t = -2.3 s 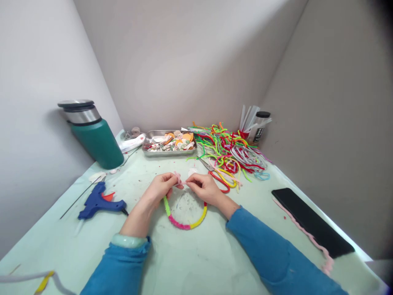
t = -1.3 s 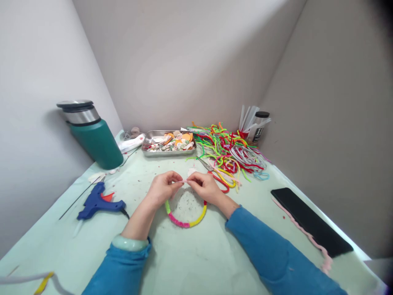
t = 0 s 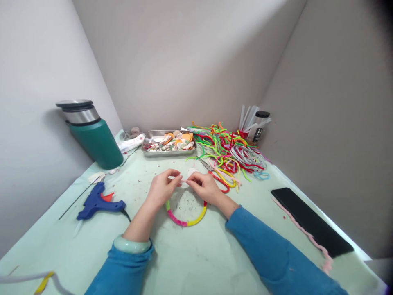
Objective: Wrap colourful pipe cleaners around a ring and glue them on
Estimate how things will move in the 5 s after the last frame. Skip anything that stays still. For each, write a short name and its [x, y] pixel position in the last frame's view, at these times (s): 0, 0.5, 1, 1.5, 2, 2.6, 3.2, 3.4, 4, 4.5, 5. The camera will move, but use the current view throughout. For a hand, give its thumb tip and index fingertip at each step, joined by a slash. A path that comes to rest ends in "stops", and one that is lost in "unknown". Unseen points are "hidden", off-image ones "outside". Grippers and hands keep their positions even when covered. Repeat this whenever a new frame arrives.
left hand: [182, 177]/[181, 176] [182, 174]/[182, 188] [184, 179]/[183, 183] [185, 182]/[182, 180] [183, 178]/[182, 180] [183, 178]/[181, 184] [186, 183]/[182, 181] [186, 183]/[183, 181] [181, 180]/[183, 180] [180, 179]/[182, 181] [179, 172]/[178, 182]

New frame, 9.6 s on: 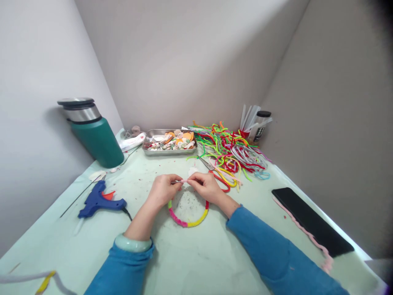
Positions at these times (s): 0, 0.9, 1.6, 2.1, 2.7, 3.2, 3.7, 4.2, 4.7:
left hand: [183, 183]/[184, 184] [184, 181]/[181, 172] [186, 182]/[182, 180] [183, 173]/[182, 180] [187, 180]/[181, 183] [185, 181]/[185, 182] [184, 183]/[183, 184] [181, 183]/[182, 184] [181, 174]/[179, 183]

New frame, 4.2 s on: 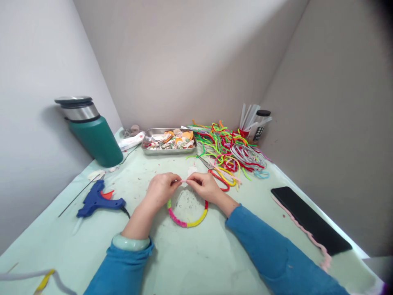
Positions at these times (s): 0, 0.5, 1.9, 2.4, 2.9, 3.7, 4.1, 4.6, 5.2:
left hand: [181, 182]/[181, 183] [180, 174]/[178, 183] [182, 179]/[182, 179] [182, 180]/[182, 180] [182, 176]/[181, 180] [182, 173]/[178, 182] [186, 180]/[180, 182] [184, 181]/[183, 179] [182, 181]/[181, 184]

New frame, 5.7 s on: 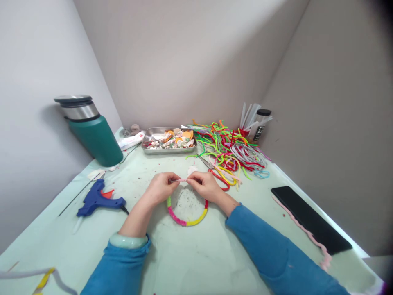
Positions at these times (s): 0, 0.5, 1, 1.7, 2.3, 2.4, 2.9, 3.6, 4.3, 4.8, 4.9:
ring wrapped in colourful pipe cleaners: [187, 202] [186, 202] [186, 201] [187, 201] [186, 201] [184, 198] [187, 194] [189, 195] [191, 200] stops
pale pink pipe cleaner: [184, 180] [183, 179] [183, 178] [184, 178] [184, 178] [182, 177] [184, 175] [189, 176] [192, 180] stops
pale pink pipe cleaner: [227, 171] [227, 171] [227, 171] [227, 171] [227, 171] [227, 171] [227, 171] [222, 167] [244, 156] [229, 166] [229, 166]
left hand: [181, 182]/[181, 183] [176, 180]/[181, 181] [179, 181]/[181, 179] [177, 180]/[182, 180] [177, 179]/[180, 180] [174, 178]/[178, 178] [175, 178]/[174, 181] [177, 179]/[177, 181] [179, 182]/[179, 185] stops
right hand: [189, 181]/[188, 185] [189, 181]/[189, 185] [189, 180]/[190, 184] [189, 179]/[189, 184] [188, 180]/[188, 184] [188, 178]/[187, 179] [191, 177]/[189, 178] [221, 169]/[222, 172] [241, 152]/[241, 157] [250, 160]/[248, 161] [256, 162]/[254, 164]

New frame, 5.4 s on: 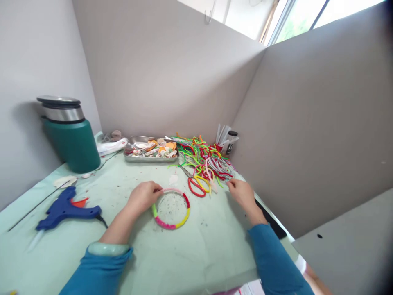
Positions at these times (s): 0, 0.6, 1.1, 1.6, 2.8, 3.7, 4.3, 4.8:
orange pipe cleaner: [200, 139] [200, 139] [200, 139] [200, 139] [204, 114] [171, 167] [161, 164] [154, 161]
left hand: [163, 191]/[163, 193] [163, 188]/[162, 191] [160, 177]/[162, 185] [164, 189]/[164, 192] [166, 191]/[166, 192] [161, 177]/[162, 177] [140, 165]/[147, 160] [127, 162]/[142, 162]
right hand: [229, 183]/[229, 186] [213, 188]/[214, 190] [218, 160]/[216, 162] [210, 141]/[209, 142] [228, 102]/[216, 105] [182, 164]/[178, 160] [181, 165]/[180, 167] [173, 168]/[171, 171]

